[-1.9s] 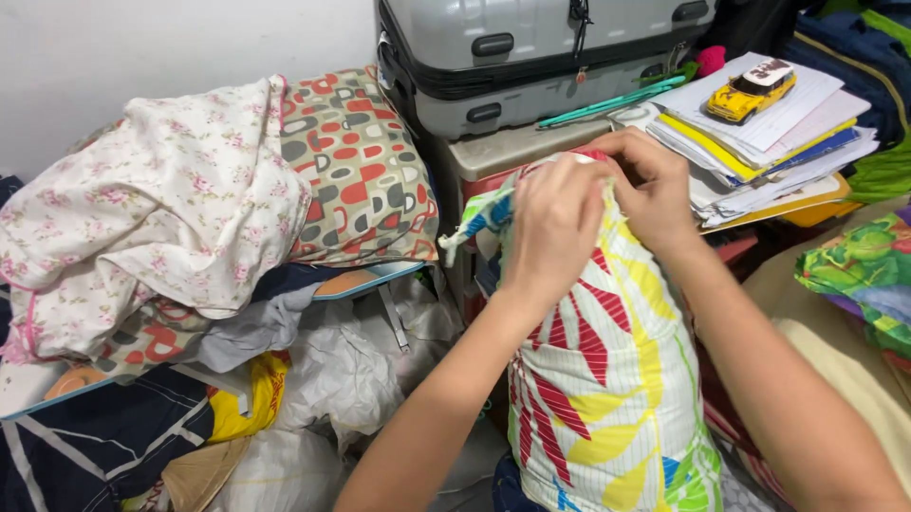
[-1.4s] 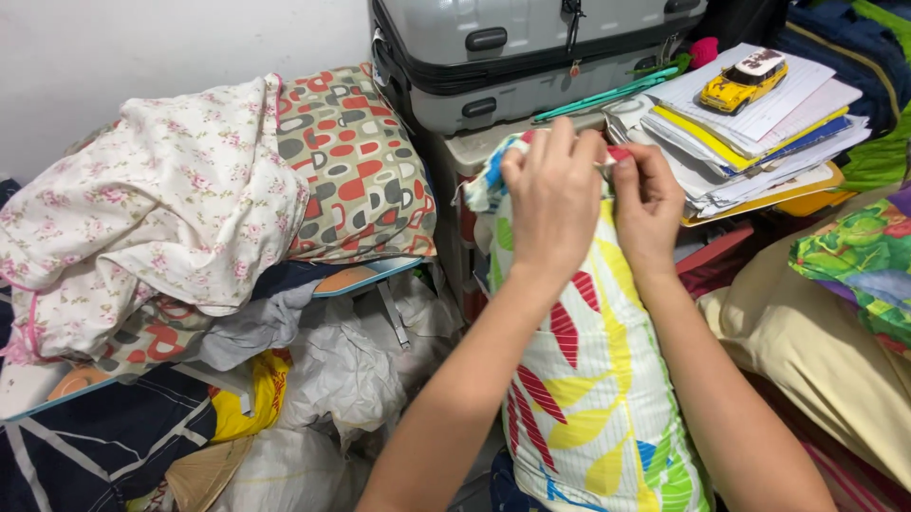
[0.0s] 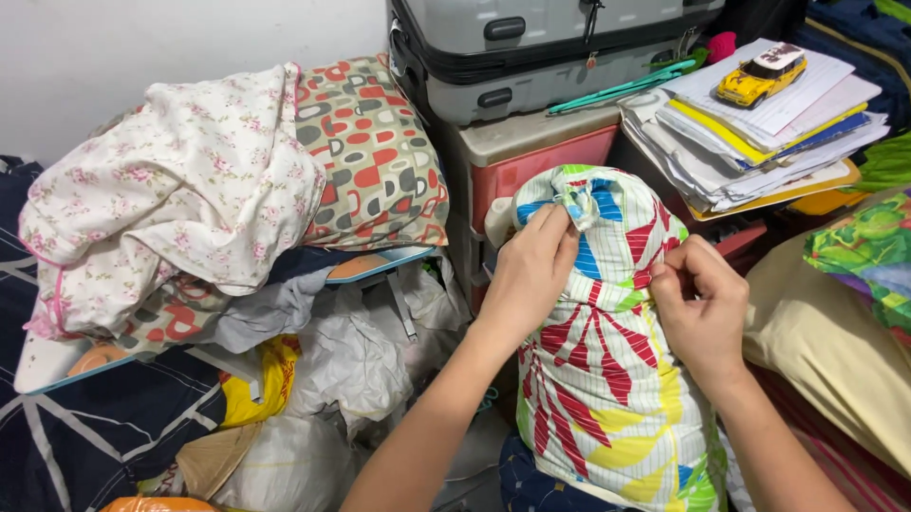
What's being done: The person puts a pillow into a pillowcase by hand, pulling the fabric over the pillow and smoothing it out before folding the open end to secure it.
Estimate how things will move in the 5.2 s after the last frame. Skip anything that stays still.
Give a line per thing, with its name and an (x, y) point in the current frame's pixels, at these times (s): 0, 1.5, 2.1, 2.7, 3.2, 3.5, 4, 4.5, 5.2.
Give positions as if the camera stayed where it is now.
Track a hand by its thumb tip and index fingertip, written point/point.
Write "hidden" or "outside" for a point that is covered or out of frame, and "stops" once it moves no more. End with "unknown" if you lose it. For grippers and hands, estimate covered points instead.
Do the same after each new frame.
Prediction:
white pillowcase with colorful leaf print: (605, 341) (643, 343) (653, 373) (640, 359) (644, 342) (643, 350) (640, 338) (668, 334) (704, 341)
navy blue diamond-patterned pillow: (548, 488) (573, 501) outside outside outside outside outside outside outside
left hand: (574, 232)/(565, 226) (659, 230)/(661, 189) (658, 316)/(677, 288) (681, 226)/(628, 161) (684, 183)/(661, 135) (687, 165)/(654, 141) (668, 125)/(641, 124) (713, 114)/(667, 112) (750, 234)/(722, 162)
right hand: (659, 265)/(669, 276) (693, 229)/(687, 235) (667, 228)/(674, 212) (681, 237)/(686, 247) (650, 321)/(679, 283) (663, 298)/(671, 303) (639, 346)/(670, 372) (649, 354)/(658, 344) (725, 420)/(738, 430)

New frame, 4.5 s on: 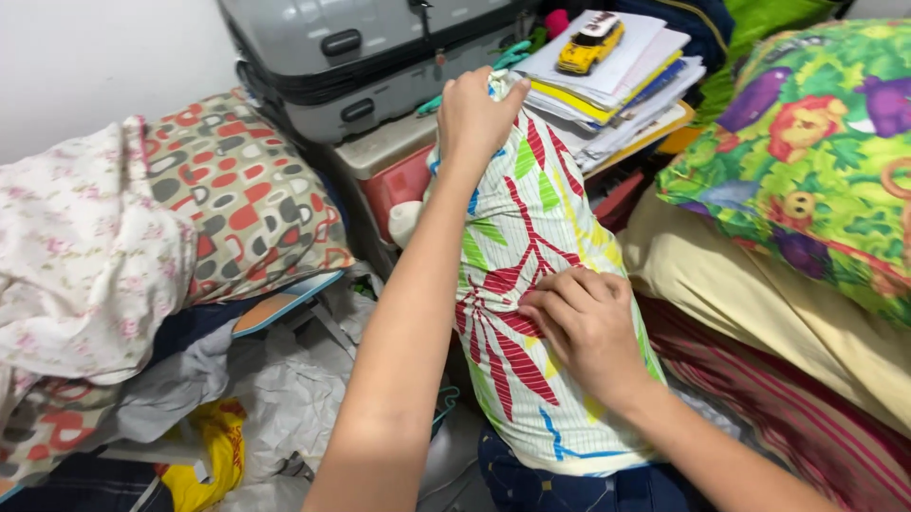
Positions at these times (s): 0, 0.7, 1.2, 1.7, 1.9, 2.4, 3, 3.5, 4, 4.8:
white pillowcase with colorful leaf print: (548, 292) (578, 288) (590, 293) (585, 300) (582, 301) (601, 300) (512, 302) (491, 313) (504, 305) (519, 301)
navy blue diamond-patterned pillow: (569, 486) (574, 477) (571, 482) (588, 504) (591, 507) (566, 497) (533, 481) (524, 490) (525, 479) (517, 471)
left hand: (530, 83)/(497, 90) (587, 181)/(546, 124) (513, 403)/(491, 339) (503, 289)/(502, 271) (489, 293)/(491, 287) (529, 280)/(517, 285) (467, 267)/(457, 273) (493, 342)/(482, 346) (390, 277)/(396, 287) (398, 271)/(398, 270)
right hand: (528, 316)/(532, 305) (615, 352)/(628, 358) (642, 358)/(692, 290) (637, 355)/(692, 296) (683, 348)/(690, 315) (693, 355)/(673, 355) (606, 322)/(586, 326) (467, 275)/(464, 240) (413, 211)/(434, 197) (387, 207)/(397, 194)

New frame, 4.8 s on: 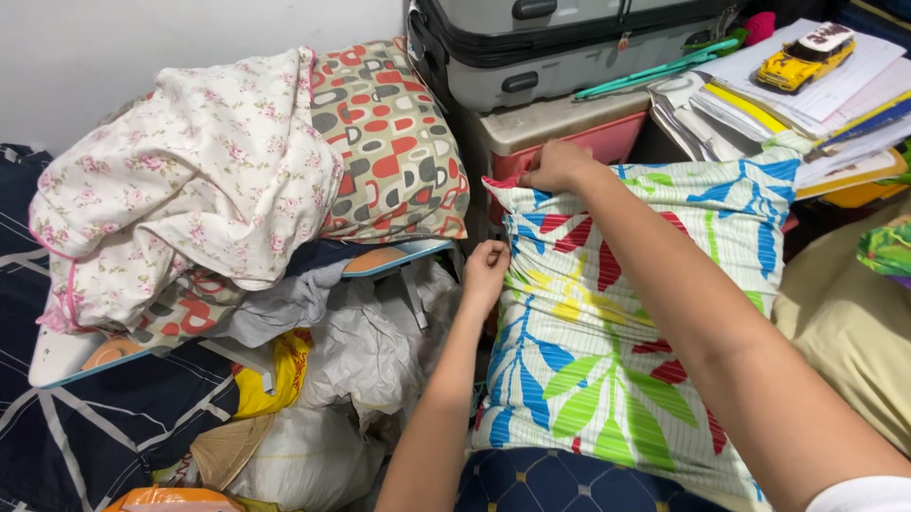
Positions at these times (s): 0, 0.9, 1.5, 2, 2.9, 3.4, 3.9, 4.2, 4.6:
white pillowcase with colorful leaf print: (626, 320) (650, 329) (654, 335) (656, 331) (661, 335) (665, 327) (641, 323) (651, 323) (634, 315)
navy blue diamond-patterned pillow: (576, 486) outside outside outside outside (632, 507) (617, 500) (627, 504) outside
left hand: (508, 251)/(507, 250) (526, 297)/(513, 302) (541, 270)/(542, 259) (539, 260)/(539, 261) (553, 295)/(542, 302) (530, 223)/(539, 215) (511, 263)/(513, 265) (527, 315)/(527, 289) (520, 427)/(508, 362)
right hand: (519, 185)/(530, 174) (547, 171)/(546, 172) (554, 158)/(555, 177) (557, 182)/(562, 188) (585, 311)/(589, 301) (602, 331)/(603, 327) (717, 204)/(731, 183) (741, 262)/(775, 229) (744, 432)/(728, 408)

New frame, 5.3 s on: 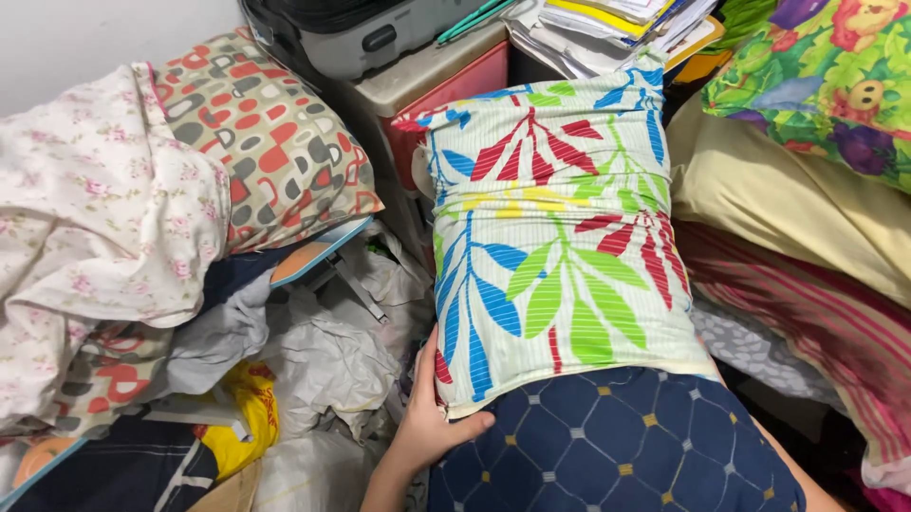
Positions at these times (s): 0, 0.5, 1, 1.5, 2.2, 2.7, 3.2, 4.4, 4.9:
white pillowcase with colorful leaf print: (552, 235) (603, 270) (731, 366) (633, 428) (616, 441) (608, 476) (610, 434) (483, 417) (464, 427)
navy blue diamond-patterned pillow: (612, 448) (632, 495) outside outside outside outside outside (524, 474) (463, 483)
left hand: (488, 419)/(438, 329) (524, 345)/(530, 327) (829, 447)/(805, 437) outside outside outside outside (441, 463)/(421, 446) outside/(491, 478)
right hand: (682, 335)/(673, 338) (736, 342)/(718, 320) (806, 501)/(781, 475) (638, 478)/(636, 458) (597, 439)/(588, 407) outside (595, 487)/(595, 468) (586, 388)/(568, 370) (514, 384)/(518, 383)

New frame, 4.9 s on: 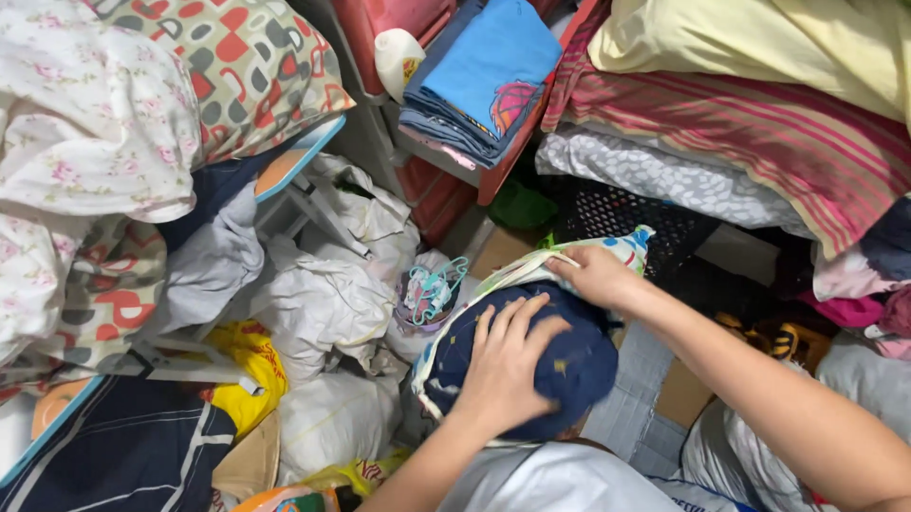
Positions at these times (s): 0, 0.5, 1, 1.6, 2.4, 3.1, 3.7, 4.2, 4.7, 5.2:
white pillowcase with colorful leaf print: (512, 306) (544, 284) (510, 312) (576, 318) (479, 346) (510, 348) (452, 421) outside outside outside
navy blue diamond-patterned pillow: (524, 358) (480, 355) (494, 325) (551, 298) (607, 300) (519, 305) (480, 381) outside outside outside
left hand: (568, 406)/(561, 321) (549, 320)/(541, 290) (558, 321)/(538, 264) (487, 356)/(462, 313) (606, 255)/(591, 289) (447, 299)/(462, 318) (403, 336)/(421, 367) outside outside outside
right hand: (549, 263)/(551, 267) (512, 319)/(509, 323) (556, 243)/(547, 260) (661, 185)/(641, 209) (572, 336)/(560, 326) (521, 290)/(527, 227) (429, 346)/(434, 341) outside outside outside

